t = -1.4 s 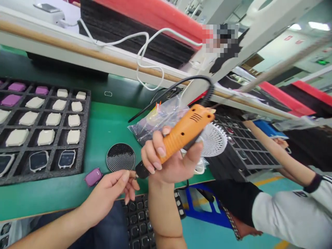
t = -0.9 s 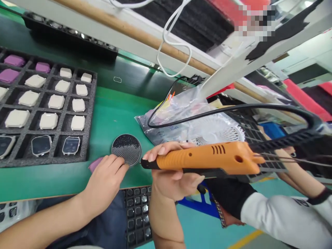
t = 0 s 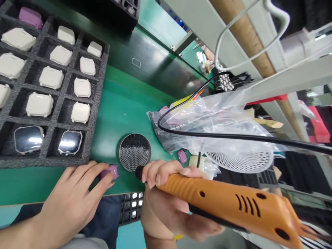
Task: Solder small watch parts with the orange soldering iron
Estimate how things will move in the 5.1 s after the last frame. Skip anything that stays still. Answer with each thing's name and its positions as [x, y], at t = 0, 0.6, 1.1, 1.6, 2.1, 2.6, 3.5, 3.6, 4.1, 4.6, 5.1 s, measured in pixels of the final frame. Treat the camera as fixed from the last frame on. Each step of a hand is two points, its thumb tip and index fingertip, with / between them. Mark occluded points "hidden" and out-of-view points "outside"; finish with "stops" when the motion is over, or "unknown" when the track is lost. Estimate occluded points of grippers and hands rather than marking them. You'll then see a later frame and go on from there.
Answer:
orange corded handheld tool: [215, 199] [205, 218] [179, 202] [171, 199] [165, 198] [220, 210] [214, 203] [213, 203] [224, 223] outside [224, 245]
purple watch case: [109, 173] [112, 178] [111, 176] [109, 176] [107, 174] [109, 181] [113, 178] [114, 178] [112, 173] [109, 175] [109, 174]
left hand: [103, 182]/[115, 172] [110, 188]/[122, 178] [105, 188]/[120, 176] [107, 189]/[119, 177] [107, 189]/[119, 176] [110, 190]/[120, 177] [111, 191]/[121, 180] [112, 191]/[121, 180] [115, 186]/[121, 175] [117, 180]/[120, 178] [117, 179]/[121, 180]
right hand: [233, 232]/[188, 173] [218, 219]/[197, 201] [189, 205]/[170, 186] [175, 204]/[160, 187] [178, 199]/[144, 183] outside/[185, 179] [245, 236]/[180, 175] [249, 241]/[184, 176] unknown

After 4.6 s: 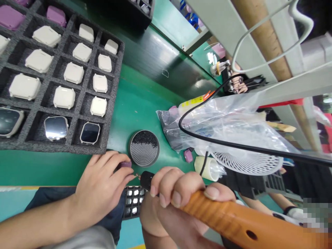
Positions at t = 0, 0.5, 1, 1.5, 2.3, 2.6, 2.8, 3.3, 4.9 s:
orange corded handheld tool: [241, 225] [242, 223] [226, 199] [196, 182] [170, 175] [182, 170] [222, 178] [220, 181] [192, 182]
left hand: [130, 172]/[132, 170] [129, 171]/[133, 172] [129, 173]/[132, 166] [125, 173]/[132, 170] [126, 172]/[132, 168] [126, 173]/[132, 168] [122, 177]/[132, 169] [122, 176]/[132, 169] [126, 176]/[134, 170]

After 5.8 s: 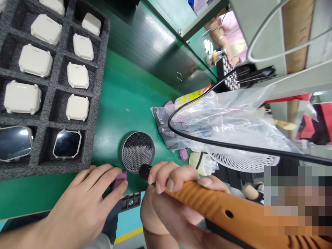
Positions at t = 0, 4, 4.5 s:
orange corded handheld tool: [231, 214] outside outside
left hand: [114, 192]/[127, 182] [104, 192]/[113, 181] [129, 181]/[136, 175]
right hand: [258, 246]/[207, 184] outside/[223, 221] unknown

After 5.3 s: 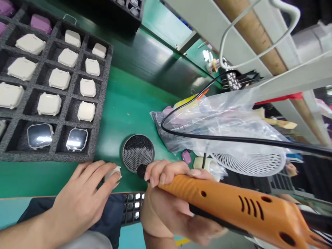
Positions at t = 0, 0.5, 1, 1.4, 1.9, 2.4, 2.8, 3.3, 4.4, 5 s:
orange corded handheld tool: [215, 201] [220, 211] [193, 208] [188, 206] [186, 206] [183, 205] [179, 204] [164, 197] [209, 204] [191, 211]
white watch case: [113, 174] [114, 178] [116, 176] [115, 176] [115, 176] [115, 175] [115, 175] [114, 174] [118, 179] [119, 179]
left hand: [107, 182]/[119, 173] [109, 185]/[123, 177] [110, 185]/[122, 176] [110, 185]/[122, 175] [110, 185]/[122, 176] [111, 185]/[123, 175] [111, 184]/[122, 175] [111, 185]/[121, 175] [114, 190]/[124, 180] [116, 191]/[124, 180]
right hand: [233, 239]/[196, 175] outside/[200, 182] [205, 215]/[186, 188] [200, 212]/[182, 189] [190, 211]/[179, 191] [195, 211]/[182, 191] [186, 211]/[167, 189] [162, 201]/[136, 186] [254, 240]/[188, 176] [206, 225]/[185, 193]

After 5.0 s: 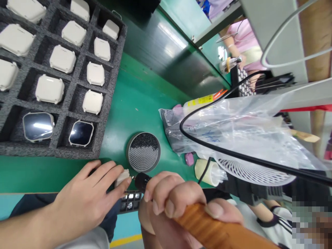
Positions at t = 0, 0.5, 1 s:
orange corded handheld tool: [215, 232] [194, 223] [199, 228]
right hand: [232, 248]/[212, 212] [204, 230]/[158, 217] [224, 244]/[181, 207]

